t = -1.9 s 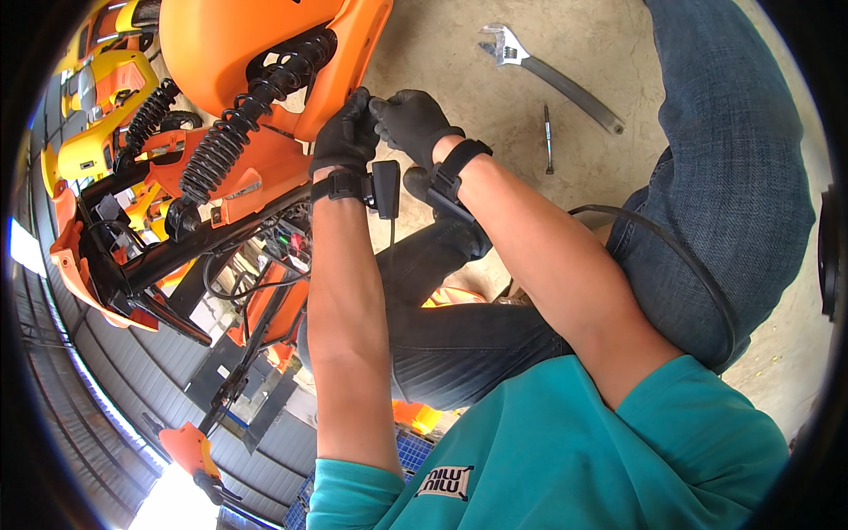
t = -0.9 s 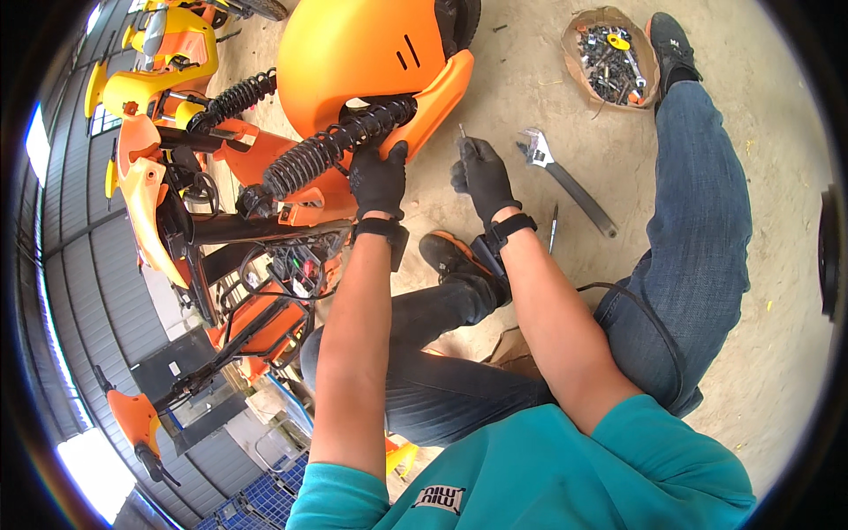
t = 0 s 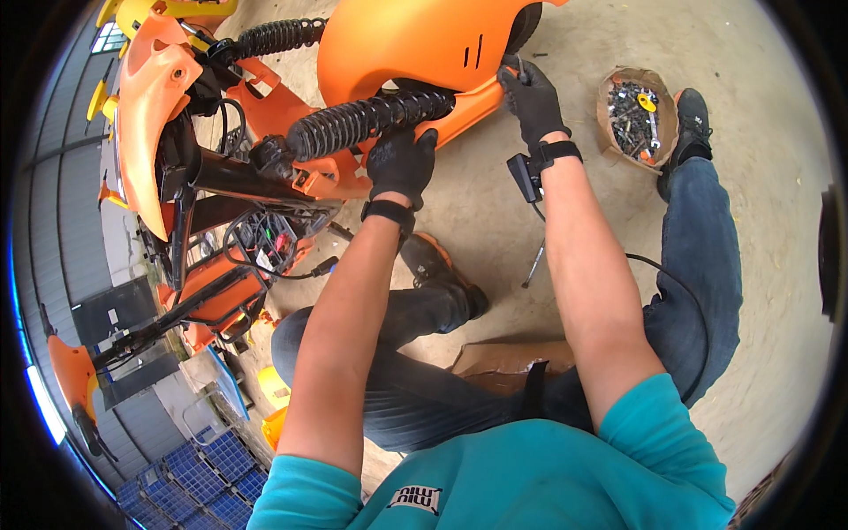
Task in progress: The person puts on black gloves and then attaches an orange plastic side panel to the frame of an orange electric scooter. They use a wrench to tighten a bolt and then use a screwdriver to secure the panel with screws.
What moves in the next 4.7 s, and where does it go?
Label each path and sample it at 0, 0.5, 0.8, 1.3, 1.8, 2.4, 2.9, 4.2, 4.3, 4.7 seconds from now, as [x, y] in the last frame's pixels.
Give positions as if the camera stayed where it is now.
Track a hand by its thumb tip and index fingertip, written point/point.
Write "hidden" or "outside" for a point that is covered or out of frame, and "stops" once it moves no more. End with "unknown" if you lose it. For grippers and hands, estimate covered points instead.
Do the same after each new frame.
small metal screwdriver bit: [519, 64] [518, 64] [511, 63] [508, 62] [513, 85] [509, 85] [502, 85] [468, 128] [465, 134] [457, 129]
left hand: [433, 135]/[418, 118] [440, 151]/[421, 124] [442, 154]/[463, 118] [440, 145]/[462, 107] [450, 149]/[463, 109] [439, 133]/[418, 106] [435, 124]/[423, 102] [446, 122]/[415, 99] stops
right hand: [499, 72]/[499, 64] [496, 72]/[497, 64] [490, 70]/[496, 60] [490, 69]/[498, 58] [488, 84]/[496, 91] [482, 83]/[488, 92] [476, 83]/[484, 93] [466, 143]/[467, 141] [465, 144]/[469, 144] [458, 139]/[463, 143]

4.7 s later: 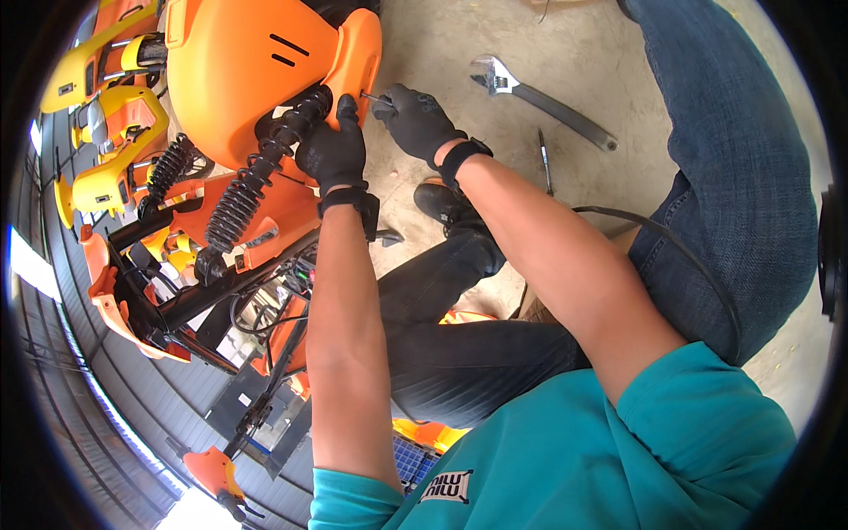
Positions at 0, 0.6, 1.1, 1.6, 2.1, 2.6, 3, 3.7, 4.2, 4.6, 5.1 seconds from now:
right hand: [378, 106]/[390, 103] [378, 102]/[387, 96] [372, 95]/[375, 109] [376, 98]/[381, 88] [372, 102]/[381, 98] [371, 88]/[376, 109] [370, 99]/[382, 93] stops

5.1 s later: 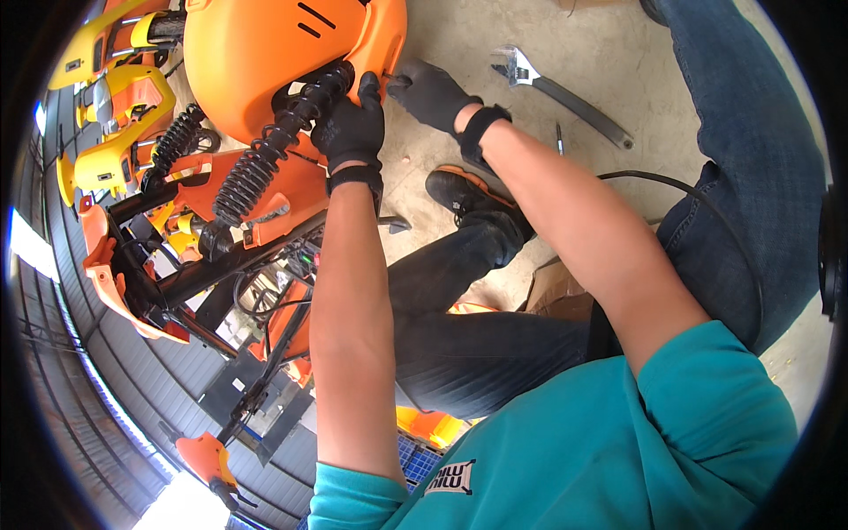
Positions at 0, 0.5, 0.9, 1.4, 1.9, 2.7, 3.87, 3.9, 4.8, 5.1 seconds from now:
small metal screwdriver bit: [390, 76] [392, 77] [392, 80] [392, 75] [388, 81] [386, 78] [391, 77] [391, 78] outside outside
long orange plastic side panel: [375, 52] [377, 56] [376, 57] [376, 55] [375, 58] [374, 56] [378, 56] [378, 56] [377, 66] [369, 86]
left hand: [372, 82]/[337, 75] [372, 85]/[337, 80] [372, 87]/[339, 83] [372, 84]/[339, 78] [371, 84]/[339, 80] [373, 82]/[339, 77] [372, 84]/[337, 80] [372, 84]/[337, 79] [383, 107]/[334, 92] [410, 134]/[366, 111]
right hand: [388, 86]/[397, 89] [389, 79]/[395, 91] [394, 86]/[402, 80] [389, 76]/[394, 90] [387, 80]/[391, 99] [386, 74]/[391, 96] [391, 79]/[402, 80] [390, 79]/[401, 81] [412, 9]/[421, 17] [389, 6]/[406, 15]

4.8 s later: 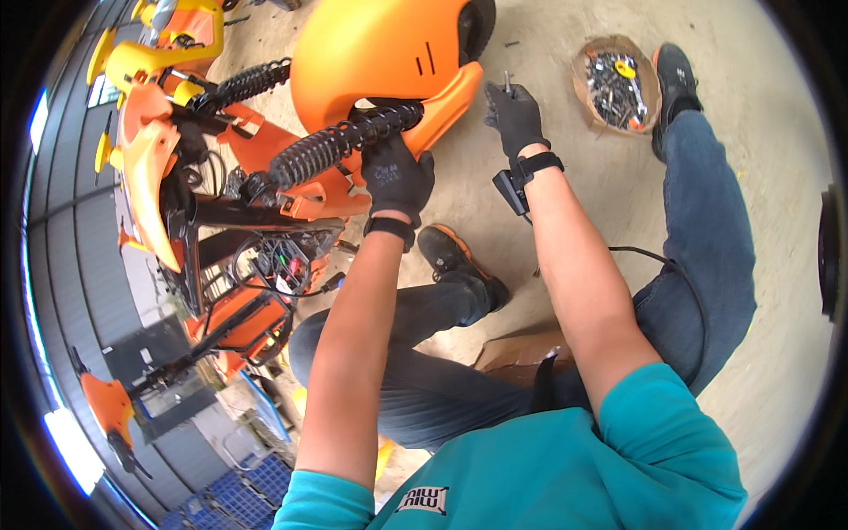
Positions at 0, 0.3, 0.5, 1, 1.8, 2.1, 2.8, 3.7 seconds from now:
small metal screwdriver bit: [507, 81] [487, 70] [518, 57] [582, 5] [506, 129] [494, 137] [514, 122] [531, 69]
long orange plastic side panel: [437, 117] [427, 129] [422, 134] stops
left hand: [427, 152]/[396, 120] [448, 183]/[422, 149] [488, 239]/[466, 194] [518, 249]/[506, 235] [474, 223]/[451, 200] [470, 233]/[454, 199] [456, 228]/[438, 185] [342, 192]/[321, 162]
right hand: [487, 84]/[490, 94] [471, 73]/[479, 87] [510, 55]/[508, 70] [575, 18]/[581, 19] [503, 142]/[519, 141] [499, 147]/[510, 138] [523, 132]/[526, 119] [533, 85]/[549, 88]

